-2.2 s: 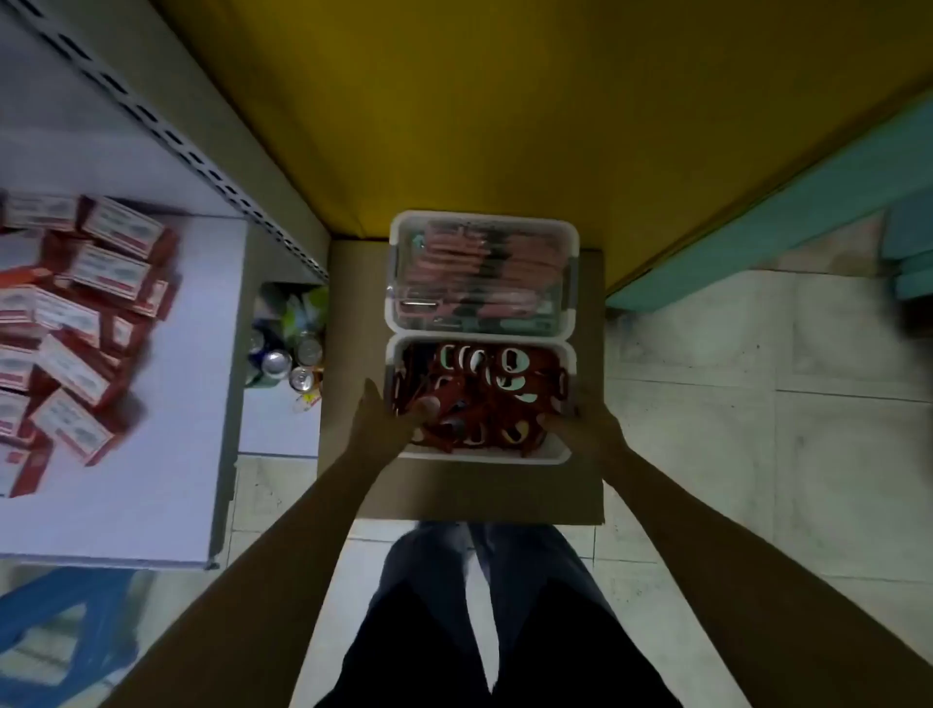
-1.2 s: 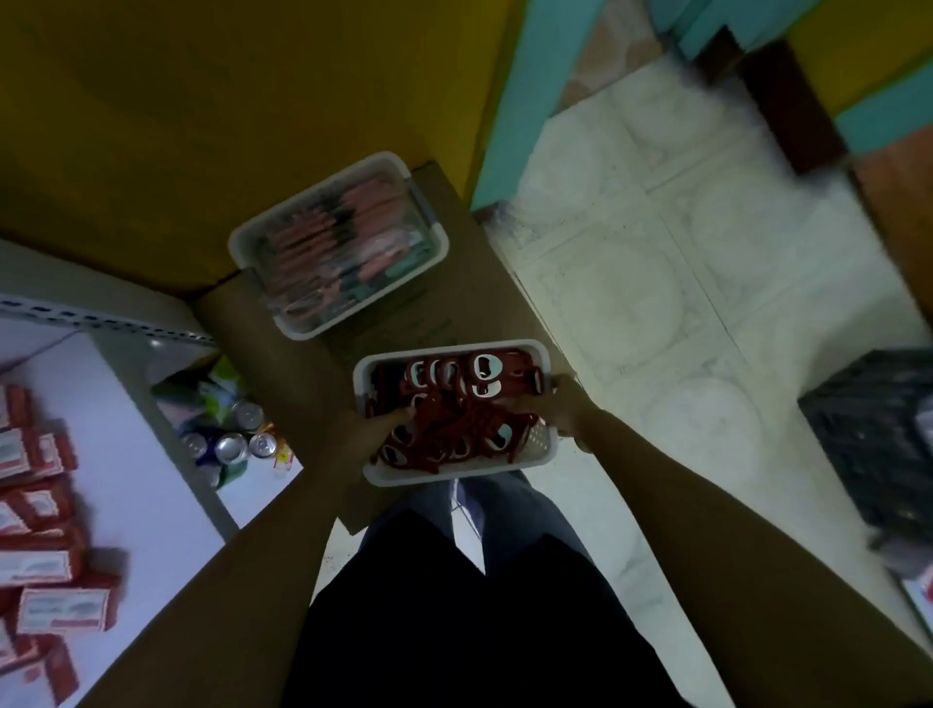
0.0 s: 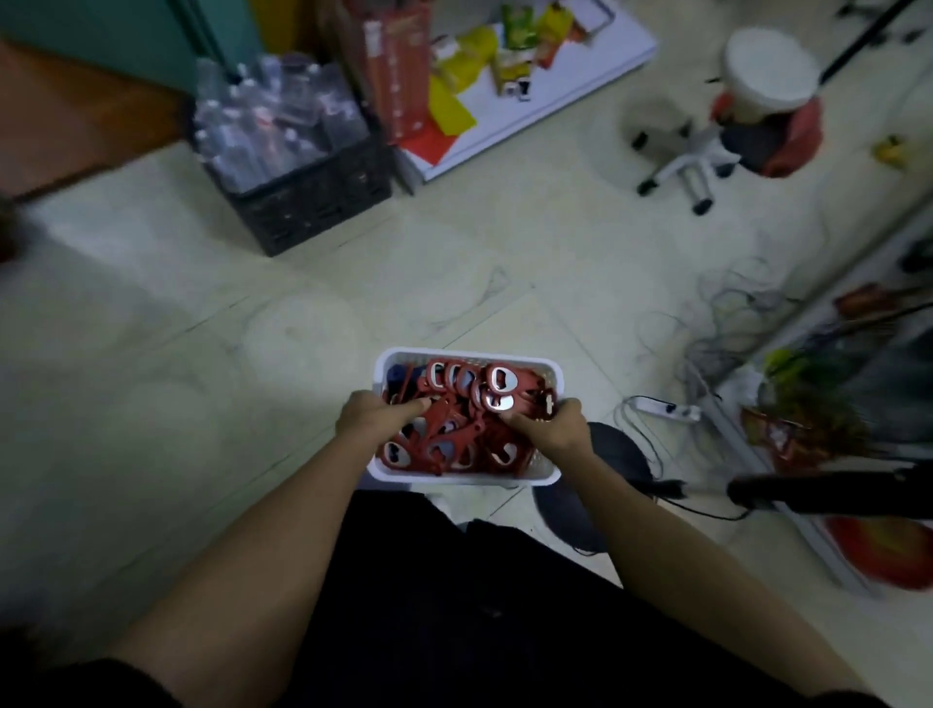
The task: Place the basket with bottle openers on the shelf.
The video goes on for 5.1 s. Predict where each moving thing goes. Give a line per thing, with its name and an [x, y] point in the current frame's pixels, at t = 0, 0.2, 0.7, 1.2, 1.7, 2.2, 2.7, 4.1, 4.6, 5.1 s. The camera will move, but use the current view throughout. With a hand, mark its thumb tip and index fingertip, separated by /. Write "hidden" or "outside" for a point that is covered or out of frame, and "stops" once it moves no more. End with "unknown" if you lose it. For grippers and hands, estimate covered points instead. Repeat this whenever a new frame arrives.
white perforated bottle opener basket: [466, 418] [496, 342] [566, 154] [604, 27] outside outside outside hidden hidden hidden
pile of red, green and black bottle openers: [466, 418] [498, 343] [566, 154] [602, 27] outside outside outside hidden hidden hidden
left hand: [434, 398]/[401, 415] [473, 319]/[439, 334] [554, 118]/[521, 136] outside/[565, 4] outside outside outside outside [645, 15]/outside outside
right hand: [502, 412]/[547, 410] [540, 341]/[573, 357] [594, 169]/[627, 196] [630, 35]/[643, 73] outside outside outside outside outside outside

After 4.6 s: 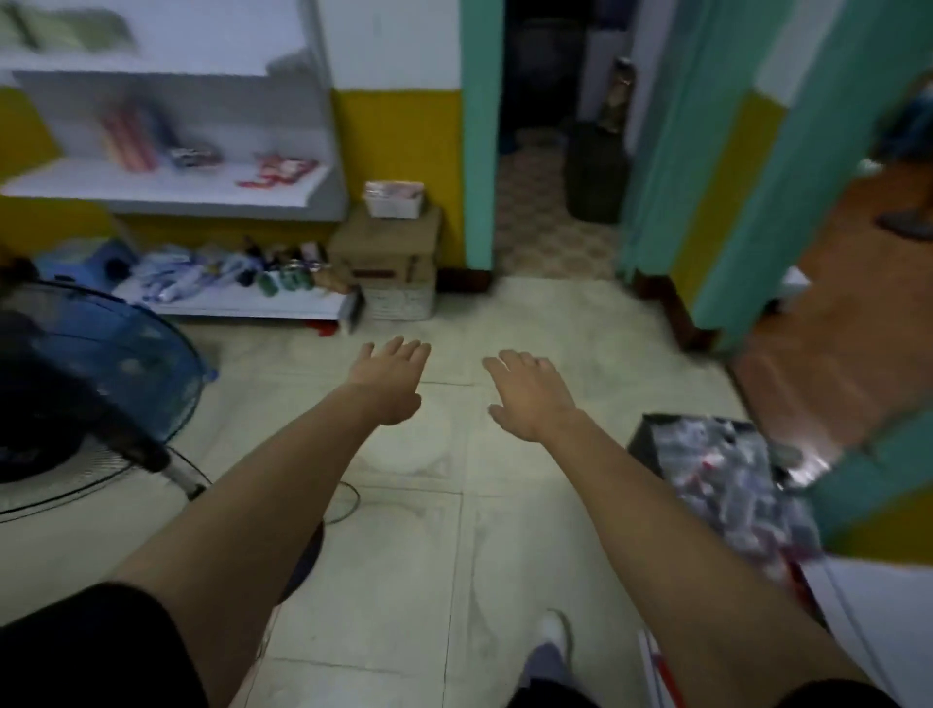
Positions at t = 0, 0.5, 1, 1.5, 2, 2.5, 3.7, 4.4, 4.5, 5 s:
white basket of pink packaged items: [394, 199] [394, 199] [394, 199] [394, 199] [394, 199] [398, 198] [406, 248] [348, 358] [345, 384] [392, 534]
left hand: [417, 390]/[426, 336] [412, 168]/[408, 125] [362, 124]/[363, 89] [360, 144]/[359, 123] [369, 192]/[362, 187] [381, 189]/[364, 193] [405, 225]/[405, 232] [363, 316]/[379, 343] [362, 342]/[382, 370] [423, 518]/[450, 528]
right hand: [488, 402]/[486, 357] [477, 180]/[473, 151] [417, 117]/[410, 93] [400, 147]/[400, 132] [411, 196]/[418, 196] [413, 193]/[419, 199] [408, 250]/[403, 265] [308, 370]/[294, 393] [298, 400]/[292, 417] [346, 537]/[315, 550]

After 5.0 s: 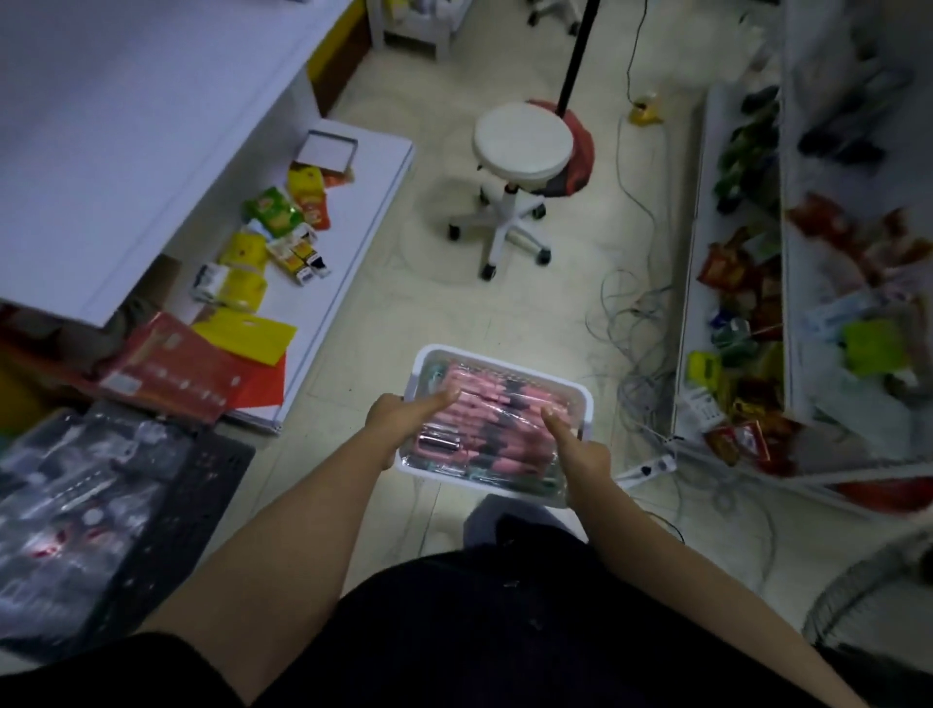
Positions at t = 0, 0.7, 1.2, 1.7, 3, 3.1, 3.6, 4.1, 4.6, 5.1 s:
white basket of pink packaged items: [493, 423] [393, 154] [401, 39] outside outside outside outside outside outside outside
left hand: [459, 392]/[430, 412] [350, 86]/[329, 125] outside/[345, 14] outside outside outside outside outside outside outside
right hand: [540, 407]/[572, 439] [444, 127]/[454, 162] [455, 1]/[446, 21] outside outside outside outside outside outside outside

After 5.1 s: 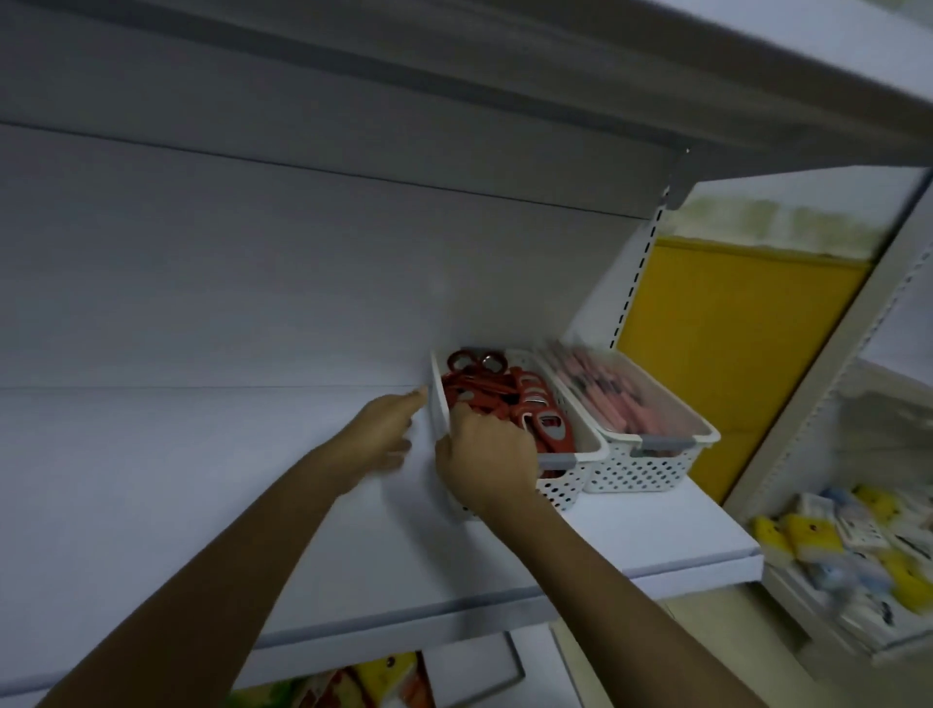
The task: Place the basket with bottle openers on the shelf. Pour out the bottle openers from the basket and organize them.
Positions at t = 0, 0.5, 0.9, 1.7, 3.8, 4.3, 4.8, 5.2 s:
white perforated bottle opener basket: [518, 428] [517, 423] [478, 418] [451, 410] [400, 386] [353, 369] [302, 351] [443, 396]
pile of red, green and black bottle openers: [507, 401] [501, 395] [463, 394] [440, 371] [250, 428] [213, 437] [173, 447] [199, 442]
left hand: [424, 385]/[416, 401] [453, 415]/[466, 430] [422, 416]/[437, 425] [473, 402]/[463, 341] [243, 426]/[281, 360] unknown
right hand: [451, 423]/[461, 415] [450, 420]/[463, 412] [510, 388]/[579, 418] [476, 396]/[515, 402] [307, 404]/[385, 368] unknown

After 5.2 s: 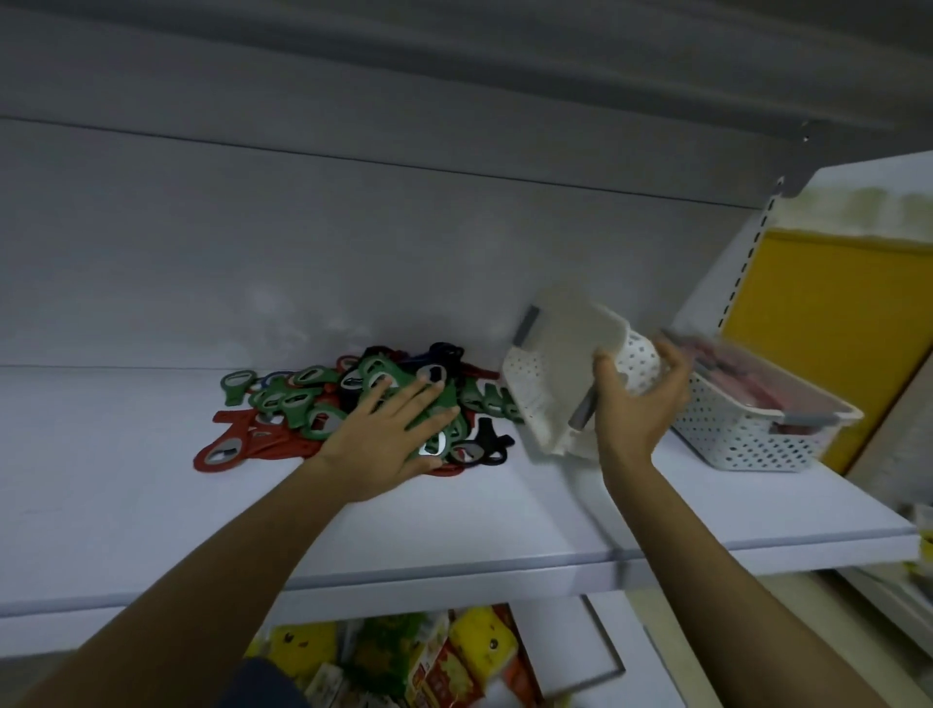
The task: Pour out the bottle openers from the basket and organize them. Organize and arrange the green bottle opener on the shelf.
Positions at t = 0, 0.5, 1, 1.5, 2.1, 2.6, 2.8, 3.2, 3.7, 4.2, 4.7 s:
white perforated bottle opener basket: [577, 374] [626, 394] stops
pile of red, green and black bottle openers: [364, 412] [376, 414] [379, 414] [352, 412] [322, 404] [345, 415] [335, 407] [320, 408] [306, 406] [318, 403] [318, 403]
stack of green bottle openers: hidden hidden hidden hidden hidden hidden hidden [273, 439] [269, 438] [236, 373] [238, 383]
left hand: [436, 452]/[438, 414] [454, 458]/[436, 405] [431, 450]/[366, 389] [414, 427]/[364, 379] [404, 445]/[413, 398] [324, 428]/[330, 373] [293, 379]/[305, 361] [271, 441]/[295, 398] [272, 438]/[290, 400] [237, 370]/[250, 367] [243, 390]/[247, 381]
right hand: [598, 353]/[653, 340] [713, 405]/[717, 435] [522, 401]/[514, 390] [469, 400]/[472, 399] [410, 401]/[406, 401] [368, 393]/[391, 381] [359, 382]/[374, 375] [310, 431]/[329, 393] [299, 383]/[305, 374] [234, 416]/[247, 402] [287, 395]/[293, 408]

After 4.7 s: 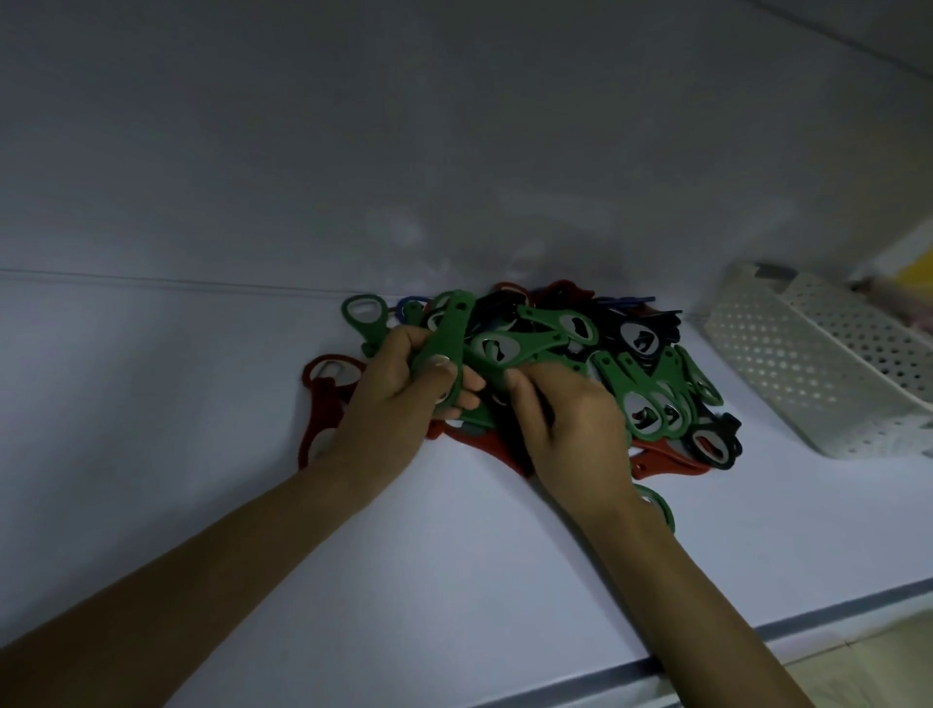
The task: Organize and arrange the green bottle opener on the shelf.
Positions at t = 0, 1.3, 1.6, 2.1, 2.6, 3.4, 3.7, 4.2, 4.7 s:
stack of green bottle openers: [443, 350] [432, 345] [435, 337] [436, 356] [436, 361] [413, 347] [418, 342] [396, 336] [476, 351]
green bottle opener: hidden [476, 412] [476, 412] [476, 412] [476, 412] [471, 407] [471, 407] [507, 353] [491, 375]
left hand: [450, 359]/[461, 349] [449, 349]/[457, 349] [458, 337]/[463, 342] [446, 342]/[454, 344] [445, 339]/[460, 355] [438, 341]/[436, 321] [450, 362]/[439, 329] [415, 323]/[419, 310] [513, 385]/[496, 322]
right hand: [516, 371]/[508, 384] [527, 390]/[523, 364] [506, 394]/[489, 373] [537, 392]/[535, 358] [541, 364]/[539, 355] [484, 418]/[499, 404] [484, 418]/[509, 410] [560, 353]/[548, 389] [529, 357]/[501, 351]

